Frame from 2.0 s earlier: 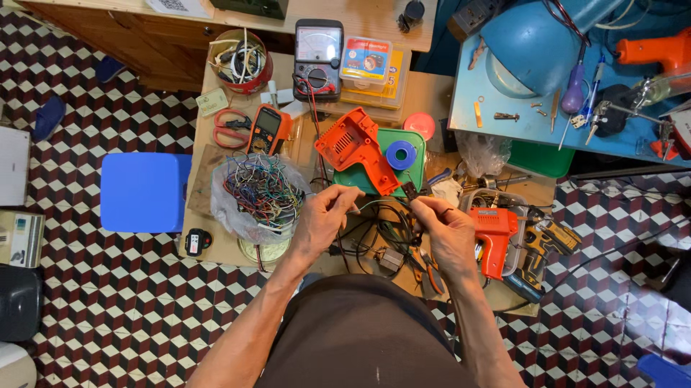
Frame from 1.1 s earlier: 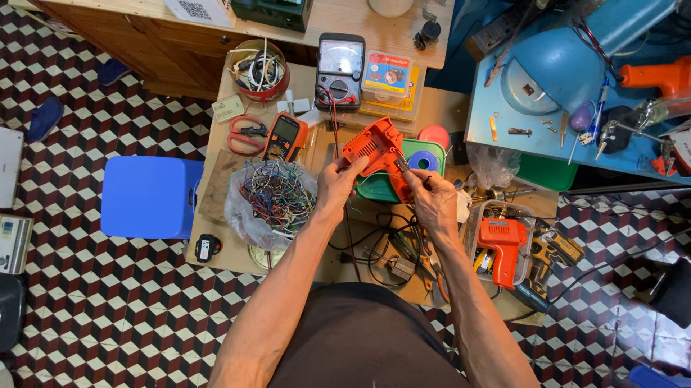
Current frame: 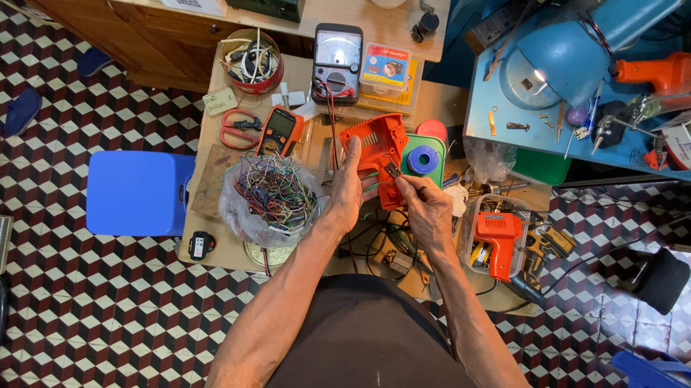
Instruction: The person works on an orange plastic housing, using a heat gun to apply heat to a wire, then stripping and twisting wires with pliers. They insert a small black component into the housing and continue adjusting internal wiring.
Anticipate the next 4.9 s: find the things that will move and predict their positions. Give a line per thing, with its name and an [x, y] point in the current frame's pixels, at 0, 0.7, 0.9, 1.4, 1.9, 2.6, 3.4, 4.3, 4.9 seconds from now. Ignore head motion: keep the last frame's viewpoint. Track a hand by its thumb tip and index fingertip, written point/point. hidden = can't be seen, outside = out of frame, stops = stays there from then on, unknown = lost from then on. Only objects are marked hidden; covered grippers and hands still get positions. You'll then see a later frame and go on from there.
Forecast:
left hand: [351, 144]/[372, 146] [387, 171]/[379, 152] [386, 170]/[378, 152] [386, 169]/[381, 155] [385, 171]/[386, 157] [385, 176]/[393, 175] [382, 172]/[387, 173] [383, 170]/[383, 164] [392, 179]/[393, 172]
right hand: [399, 183]/[395, 180] [400, 183]/[405, 178] [402, 188]/[409, 183] [401, 188]/[408, 189] [397, 191]/[401, 196] [397, 196]/[405, 192] [420, 211]/[408, 207] [420, 216]/[411, 211] [413, 203]/[417, 201]

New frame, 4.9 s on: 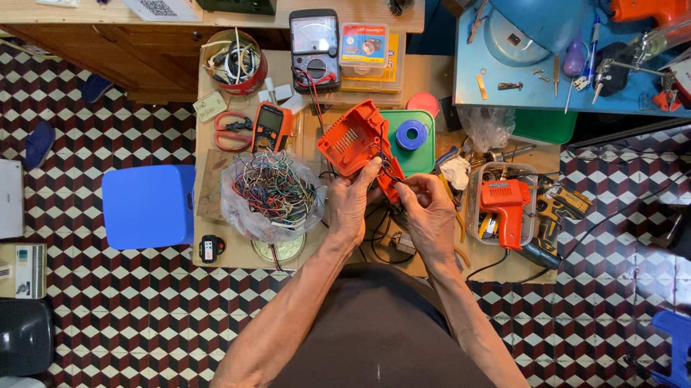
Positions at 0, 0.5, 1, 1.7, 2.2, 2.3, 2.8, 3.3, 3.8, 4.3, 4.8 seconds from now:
orange plastic housing half: [360, 145] [350, 146] [357, 145] [354, 147] [366, 145] [371, 145] [376, 147] [380, 150] [392, 149] [390, 153] [389, 154]
small black switch with wires: [383, 164] [375, 162] [380, 160] [375, 162] [384, 164] [388, 164] [388, 167] [392, 171] [401, 172] stops
left hand: [375, 164]/[376, 156] [367, 166]/[368, 157] [385, 175]/[387, 171] [394, 175]/[394, 172] [398, 179]/[397, 174] [400, 182]/[400, 179] [397, 188]/[402, 183] [397, 196]/[402, 182] [403, 199]/[405, 186] [394, 180]/[399, 182] [392, 182]/[393, 180]
right hand: [399, 186]/[405, 183] [397, 184]/[392, 176] [404, 185]/[401, 178] [407, 199]/[410, 181] [412, 187]/[405, 185] [410, 186]/[404, 183] [407, 197]/[399, 187] [408, 199]/[401, 191] [412, 201]/[406, 189] [411, 203]/[407, 188] [409, 203]/[414, 179]

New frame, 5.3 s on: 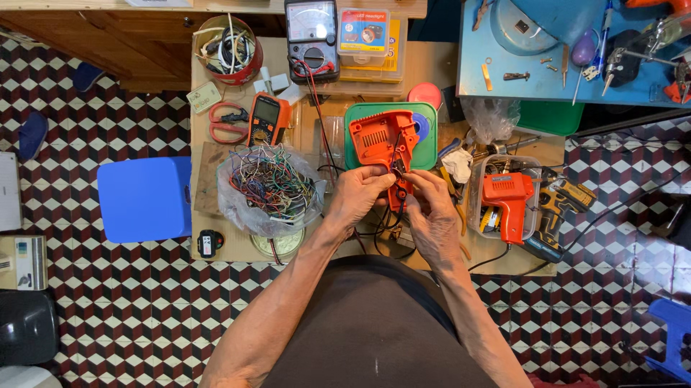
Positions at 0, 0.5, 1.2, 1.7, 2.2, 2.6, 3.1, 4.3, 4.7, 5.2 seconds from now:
orange plastic housing half: [387, 145] [383, 146] [391, 135] [386, 119] [360, 111] [375, 124] [358, 132] [365, 137] [366, 132] [363, 130]
small black switch with wires: [397, 168] [396, 167] [394, 163] [378, 150] [361, 137] [378, 143] [374, 147] stops
blue solder spool: [420, 127] [420, 127] [420, 127] [420, 127] [410, 135] [403, 129] stops
left hand: [391, 176]/[389, 172] [391, 175]/[390, 172] [390, 160]/[382, 163] [381, 143]/[375, 139] [364, 138]/[361, 138] [376, 143]/[375, 145] [370, 150]/[371, 150] [353, 178]/[352, 170] [362, 147]/[353, 138] [366, 137]/[363, 136]
right hand: [409, 200]/[406, 176] [408, 199]/[398, 179] [392, 207]/[391, 178] [460, 160]/[455, 149] [406, 146]/[430, 124] [416, 158]/[419, 148] [394, 178]/[400, 158] [404, 171]/[399, 161] [404, 171]/[399, 162] [406, 167]/[405, 156]

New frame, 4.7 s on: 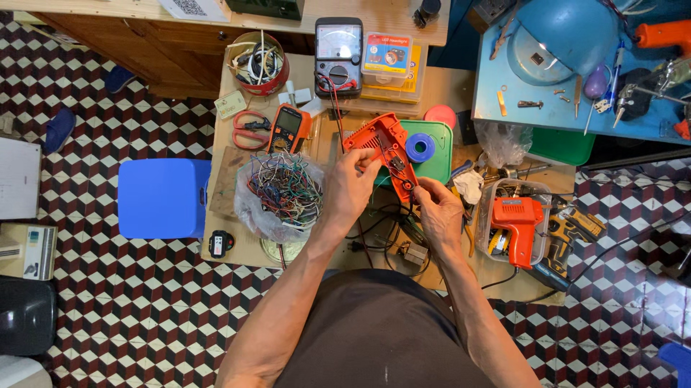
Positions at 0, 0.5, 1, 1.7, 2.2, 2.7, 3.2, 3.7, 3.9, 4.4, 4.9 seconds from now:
slim pliers with yellow-orange handles: [465, 231] [465, 231] [465, 231] [465, 231] [465, 231] [465, 231] [465, 231] [465, 231] [465, 231] [463, 243] [437, 186]
left hand: [379, 162]/[370, 153] [383, 153]/[380, 152] [389, 156]/[383, 151] [389, 159]/[385, 157] [386, 160]/[384, 156] [388, 158]/[383, 157] [391, 157]/[388, 148] [392, 153]/[388, 150] [392, 153]/[389, 153] [392, 155]/[392, 150] [390, 157]/[388, 157]
right hand: [417, 188]/[413, 179] [419, 184]/[419, 174] [394, 148]/[396, 137] [420, 179]/[417, 175] [500, 245]/[494, 242] [455, 260]/[459, 255] [459, 241]/[467, 231] [471, 272]/[477, 266] [460, 272]/[471, 262] [460, 262]/[470, 255] [445, 200]/[453, 198]

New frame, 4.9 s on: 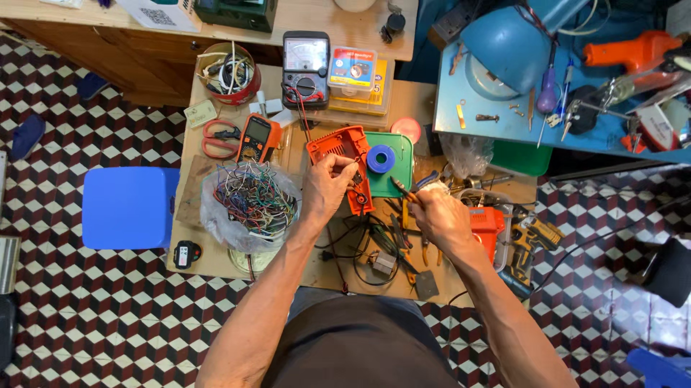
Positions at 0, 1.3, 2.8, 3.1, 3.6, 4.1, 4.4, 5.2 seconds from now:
slim pliers with yellow-orange handles: [405, 192] [378, 178] [381, 180] [410, 183] [430, 216] [437, 229] [436, 231] [385, 187]
right hand: [412, 206]/[420, 204] [381, 192]/[387, 186] [373, 184]/[390, 195] [402, 193]/[408, 203] [423, 226]/[426, 239] [430, 233]/[436, 253] [428, 243]/[437, 263] [391, 206]/[393, 186]

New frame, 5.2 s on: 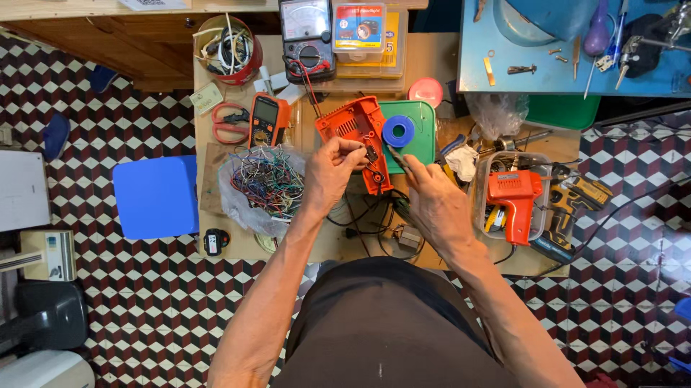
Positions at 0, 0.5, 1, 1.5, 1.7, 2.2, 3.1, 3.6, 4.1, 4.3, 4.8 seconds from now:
slim pliers with yellow-orange handles: [401, 163] [380, 166] [379, 162] [387, 160] [444, 181] hidden hidden hidden hidden hidden hidden
yellow-handled wire stripper: [446, 168] [446, 168] [446, 168] [446, 168] [446, 168] [446, 168] [445, 180] [372, 166] [373, 166] stops
left hand: [361, 151]/[362, 148] [359, 151]/[362, 148] [360, 153]/[363, 149] [361, 151]/[364, 147] [358, 150]/[358, 145] [360, 150]/[361, 149] [353, 153]/[348, 145] [358, 152]/[356, 145] stops
right hand: [409, 184]/[410, 162] [382, 173]/[390, 152] [381, 172]/[392, 161] [389, 165]/[402, 175] [433, 189]/[445, 199] [441, 194]/[454, 188] [445, 174]/[439, 154] [377, 183]/[391, 159] [376, 182]/[393, 161] [373, 182]/[389, 170] [373, 184]/[396, 166]

